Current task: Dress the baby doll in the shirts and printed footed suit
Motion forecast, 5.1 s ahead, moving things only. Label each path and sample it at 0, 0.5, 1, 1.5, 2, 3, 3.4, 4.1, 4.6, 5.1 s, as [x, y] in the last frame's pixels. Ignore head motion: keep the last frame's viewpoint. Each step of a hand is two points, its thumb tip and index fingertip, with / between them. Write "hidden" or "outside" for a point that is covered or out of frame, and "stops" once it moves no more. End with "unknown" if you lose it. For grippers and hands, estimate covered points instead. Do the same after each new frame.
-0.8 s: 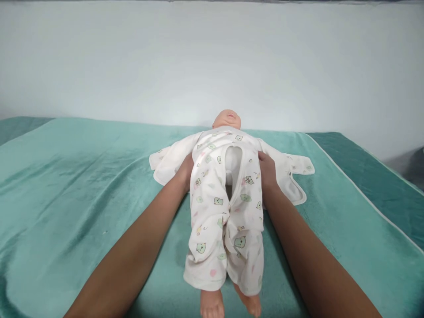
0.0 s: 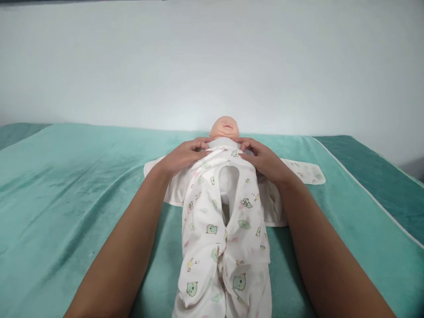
baby doll: [224, 181] [224, 181] [224, 179] [225, 190] [233, 238] [233, 238] [233, 238] [233, 238] [230, 198] [230, 198]
white printed baby pants: [224, 230] [224, 227] [223, 221] [223, 217] [223, 227] [224, 236] [226, 244] [225, 236] [225, 224] [228, 231]
left hand: [212, 152]/[208, 156] [211, 143]/[207, 147] [207, 142]/[209, 142] [198, 172]/[205, 161] [176, 309]/[182, 288] outside outside [176, 230]/[186, 215] [208, 207]/[208, 194] [199, 214]/[200, 217]
right hand: [238, 154]/[242, 154] [235, 150]/[244, 156] [235, 140]/[235, 143] [251, 165]/[244, 152] outside [261, 316]/[255, 312] outside [271, 243]/[255, 227] [246, 216]/[237, 207] [254, 223]/[251, 225]

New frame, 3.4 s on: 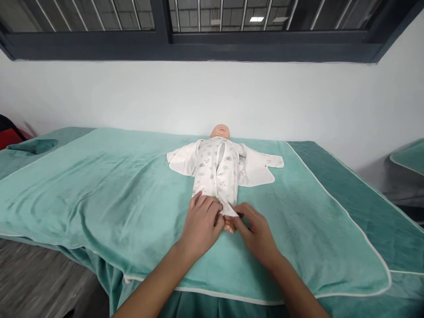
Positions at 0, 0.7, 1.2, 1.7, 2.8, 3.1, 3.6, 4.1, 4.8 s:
white printed baby pants: [217, 178] [218, 187] [219, 186] [220, 187] stops
left hand: [219, 214]/[221, 216] [190, 183]/[195, 177] [208, 176]/[209, 170] [203, 178]/[203, 181] [178, 168]/[183, 166] [177, 167]/[175, 163] [179, 167]/[176, 166] unknown
right hand: [235, 215]/[233, 222] [243, 189]/[235, 182] [231, 180]/[226, 176] [236, 184]/[234, 186] [262, 176]/[272, 174] [262, 168]/[265, 171] [221, 175]/[219, 176] [234, 139]/[233, 146] [227, 139]/[230, 143]

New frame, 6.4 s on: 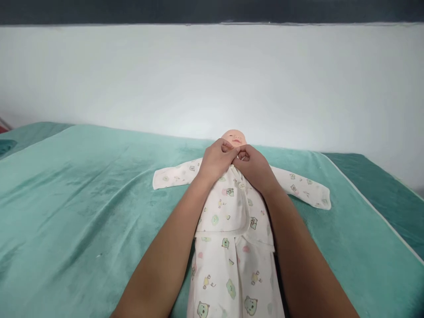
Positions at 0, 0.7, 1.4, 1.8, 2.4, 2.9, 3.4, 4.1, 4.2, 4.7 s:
left hand: [237, 149]/[233, 149] [234, 155]/[238, 153] [233, 171]/[238, 167] [239, 167]/[238, 166] [238, 166]/[236, 169] [238, 166]/[237, 173] [238, 166]/[239, 176] [234, 174]/[234, 176] [234, 176]/[233, 181] [244, 195]/[240, 193]
right hand: [234, 157]/[235, 156] [245, 158]/[239, 156] [241, 174]/[246, 177] [245, 164]/[249, 173] [245, 166]/[246, 170] [242, 166]/[242, 171] [237, 173]/[239, 169] [244, 201]/[257, 200] [247, 201]/[260, 205] [241, 185]/[260, 199]

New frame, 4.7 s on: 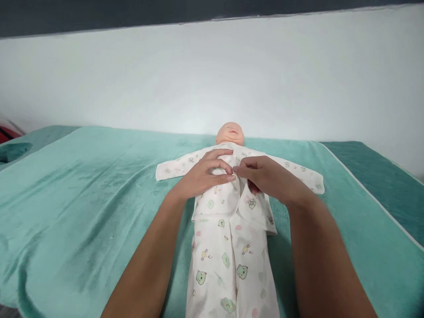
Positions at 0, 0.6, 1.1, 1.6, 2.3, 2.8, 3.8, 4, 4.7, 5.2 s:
left hand: [236, 178]/[233, 178] [237, 174]/[234, 178] [237, 175]/[235, 179] [236, 175]/[235, 182] [237, 179]/[234, 184] [231, 178]/[237, 184] [234, 168]/[241, 175] [233, 169]/[240, 177] [231, 155]/[235, 143] [229, 154]/[233, 143]
right hand: [234, 170]/[251, 182] [231, 163]/[247, 179] [234, 161]/[250, 179] [232, 164]/[245, 182] [235, 159]/[242, 172] [234, 160]/[241, 172] [245, 149]/[242, 160] [250, 149]/[245, 154] [236, 157]/[231, 153] [235, 155]/[226, 149]

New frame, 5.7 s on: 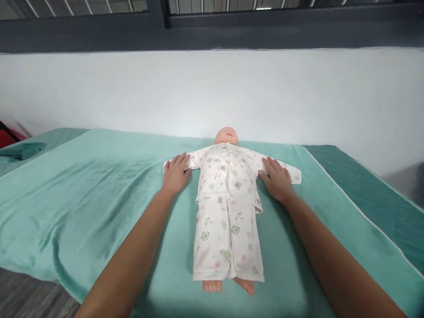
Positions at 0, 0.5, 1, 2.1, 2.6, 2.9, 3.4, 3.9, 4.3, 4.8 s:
left hand: [190, 168]/[191, 156] [172, 161]/[167, 158] [167, 159]/[161, 158] [164, 167]/[165, 161] [159, 166]/[160, 162] [178, 194]/[181, 194] [211, 281]/[212, 260] [209, 287]/[217, 270] [204, 286]/[218, 274] [204, 286]/[214, 280]
right hand: [260, 170]/[261, 159] [288, 168]/[291, 165] [291, 159]/[296, 148] [297, 169]/[295, 164] [283, 178]/[282, 170] [263, 229]/[259, 222] [256, 271]/[255, 266] [279, 293]/[274, 299] [250, 293]/[254, 285] [261, 287]/[257, 296]

